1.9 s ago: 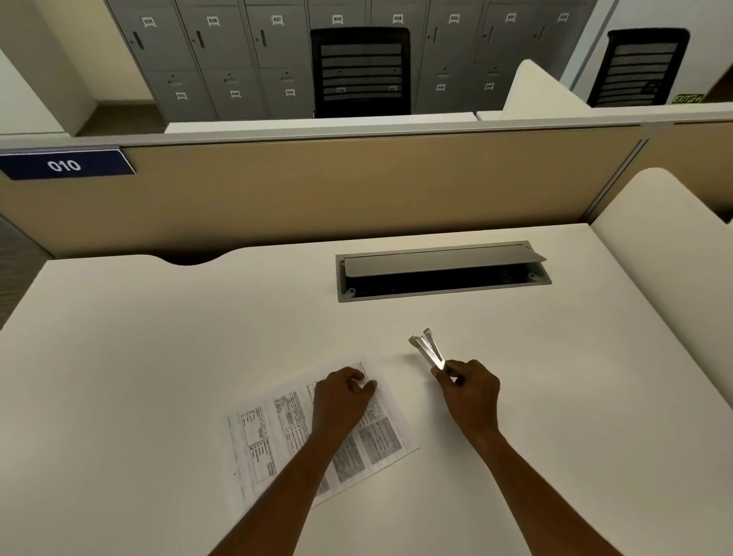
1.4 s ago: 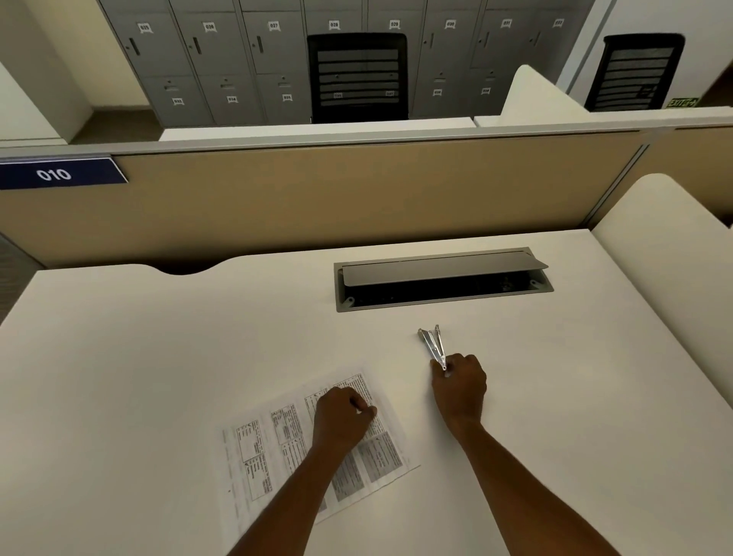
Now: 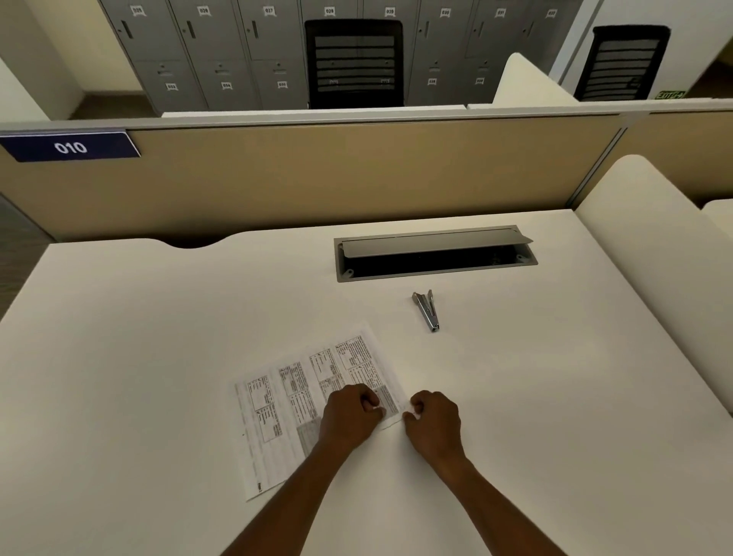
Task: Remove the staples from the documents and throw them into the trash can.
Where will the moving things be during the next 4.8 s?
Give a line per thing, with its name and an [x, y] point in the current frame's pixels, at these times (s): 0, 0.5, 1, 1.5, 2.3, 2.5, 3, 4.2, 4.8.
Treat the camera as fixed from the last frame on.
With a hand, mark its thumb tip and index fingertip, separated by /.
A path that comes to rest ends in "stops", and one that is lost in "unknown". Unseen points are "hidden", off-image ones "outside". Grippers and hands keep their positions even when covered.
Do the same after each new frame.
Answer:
stack of printed documents: [312, 404] [312, 404] [313, 399] [310, 400] [298, 382] [375, 310] [361, 336] [336, 367] [329, 376]
left hand: [383, 409]/[379, 406] [381, 411]/[377, 405] [381, 412]/[376, 406] [387, 402]/[381, 377] [380, 373]/[374, 345] [375, 360]/[372, 334] [329, 287]/[334, 274] [308, 298]/[317, 286] [307, 302]/[320, 289]
right hand: [407, 412]/[413, 400] [399, 411]/[405, 403] [399, 407]/[402, 401] [392, 392]/[395, 380] [390, 349]/[390, 338] [390, 338]/[385, 326] [390, 278]/[393, 256] [331, 290]/[330, 287] [331, 300]/[325, 297]

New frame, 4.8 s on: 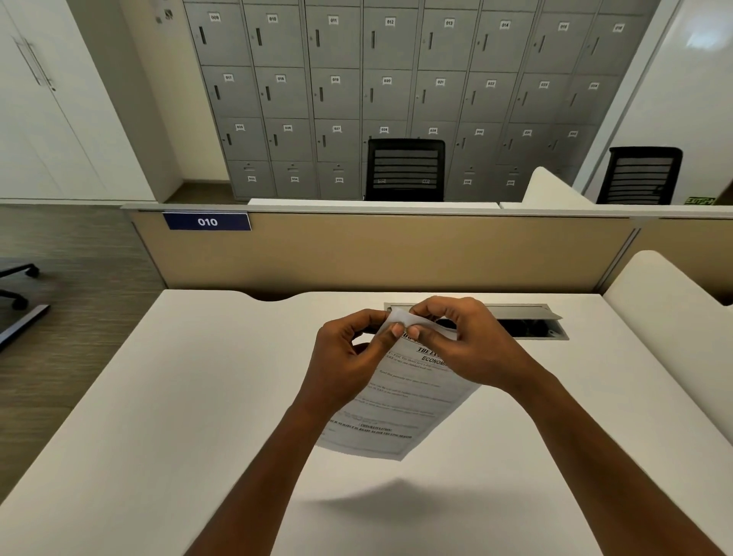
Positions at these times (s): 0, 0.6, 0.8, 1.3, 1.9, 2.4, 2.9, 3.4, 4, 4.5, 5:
stack of printed documents: [395, 392] [395, 397] [393, 395] [392, 393] [395, 390] [391, 411] [394, 402] [390, 412] [388, 403] [377, 407] [389, 403]
right hand: [409, 325]/[404, 324] [405, 324]/[402, 324] [405, 321]/[402, 322] [402, 324]/[400, 324] [404, 326]/[400, 327] [406, 328]/[401, 328] [408, 332]/[404, 333] [408, 333]/[406, 331] [408, 326]/[415, 306] [409, 315]/[419, 319] [404, 318]/[418, 318]

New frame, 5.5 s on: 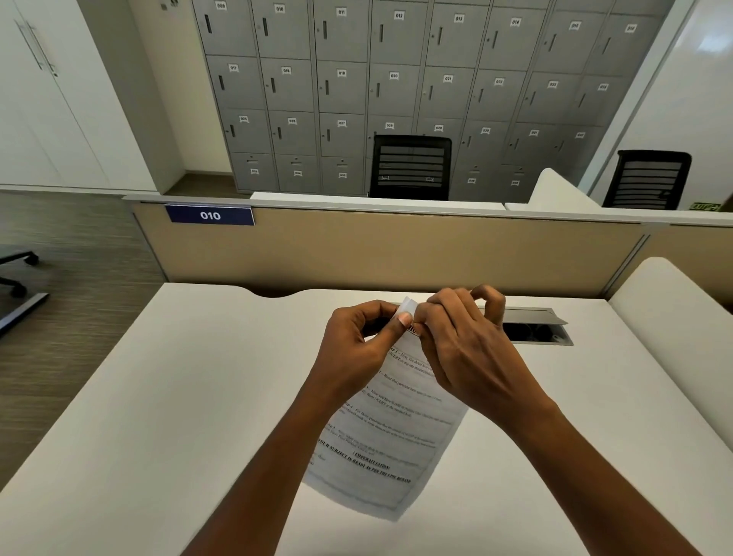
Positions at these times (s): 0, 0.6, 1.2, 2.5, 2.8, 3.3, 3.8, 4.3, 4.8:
stack of printed documents: [387, 422] [391, 398] [389, 404] [379, 411] [371, 413] [374, 407] [373, 413] [391, 398] [372, 378]
left hand: [404, 314]/[415, 317] [414, 322]/[413, 312] [416, 323]/[418, 314] [415, 328]/[409, 317] [416, 326]/[412, 327] [416, 328]/[419, 315] [416, 331]/[417, 331] [407, 323]/[410, 312] [355, 316]/[362, 318]
right hand: [421, 326]/[428, 313] [428, 312]/[436, 313] [432, 311]/[441, 315] [425, 311]/[442, 324] [429, 316]/[449, 328] [431, 314]/[449, 332] [430, 322]/[441, 335] [434, 331]/[437, 329] [401, 330]/[409, 330]

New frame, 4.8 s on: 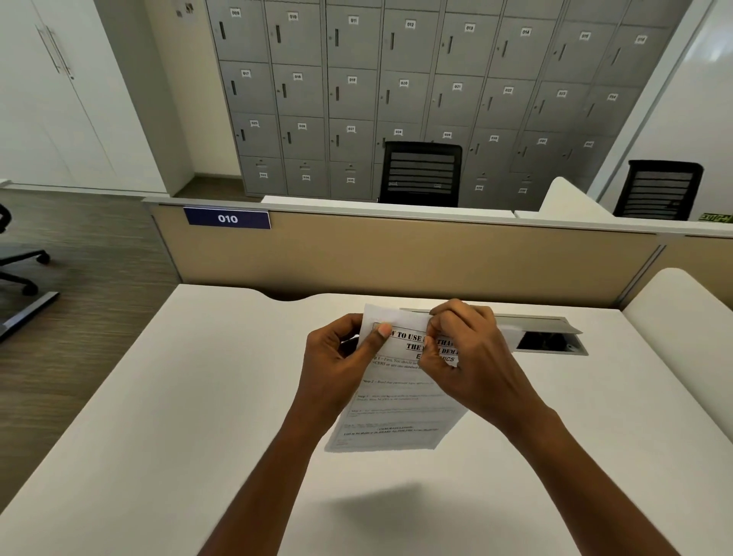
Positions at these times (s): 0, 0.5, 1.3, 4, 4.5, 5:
stack of printed documents: [401, 384] [352, 393] [314, 396] hidden hidden [98, 355]
left hand: [385, 322]/[389, 324] [328, 358]/[340, 346] [280, 357]/[290, 345] unknown
right hand: [428, 337]/[436, 337] [375, 336]/[385, 338] [313, 327]/[325, 326] outside outside outside

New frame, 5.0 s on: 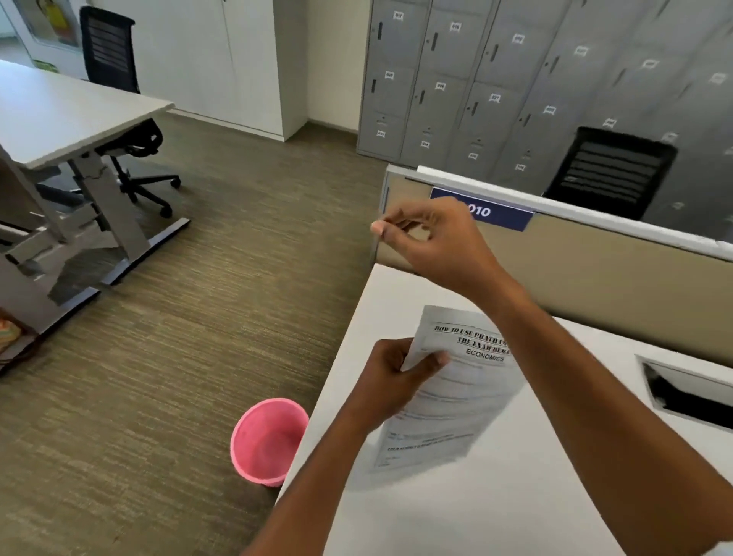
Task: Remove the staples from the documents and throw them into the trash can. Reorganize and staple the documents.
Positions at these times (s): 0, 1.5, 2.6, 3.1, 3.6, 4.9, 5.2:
stack of printed documents: [447, 390] [731, 474] outside outside outside outside outside
left hand: [440, 349]/[443, 353] [680, 411]/[674, 398] outside [730, 454]/outside [730, 456]/outside [709, 441]/outside [674, 437]/[692, 436]
right hand: [377, 225]/[375, 229] outside outside outside outside outside outside

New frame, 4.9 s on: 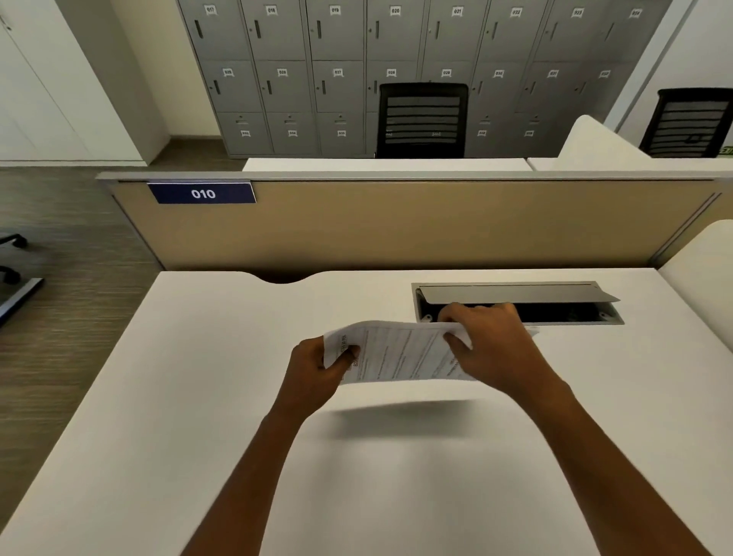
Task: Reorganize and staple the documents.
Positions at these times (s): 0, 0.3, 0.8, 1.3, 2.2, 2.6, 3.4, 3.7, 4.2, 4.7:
stack of printed documents: [407, 352] [404, 358] [405, 370] [407, 368] [404, 362] [408, 366] [413, 347] [412, 360] [411, 362] [406, 359]
left hand: [353, 347]/[359, 337] [337, 352]/[340, 347] [344, 373]/[346, 363] [346, 377]/[347, 366] [345, 377]/[343, 364] [348, 378]/[349, 367] [365, 319]/[385, 312] [363, 323]/[381, 317] [354, 346]/[362, 331] [354, 350]/[362, 335]
right hand: [444, 334]/[442, 321] [477, 349]/[482, 329] [460, 376]/[462, 361] [460, 376]/[462, 360] [460, 378]/[465, 361] [461, 385]/[466, 368] [437, 318]/[441, 264] [441, 321]/[431, 305] [460, 335]/[455, 319] [444, 345]/[443, 329]

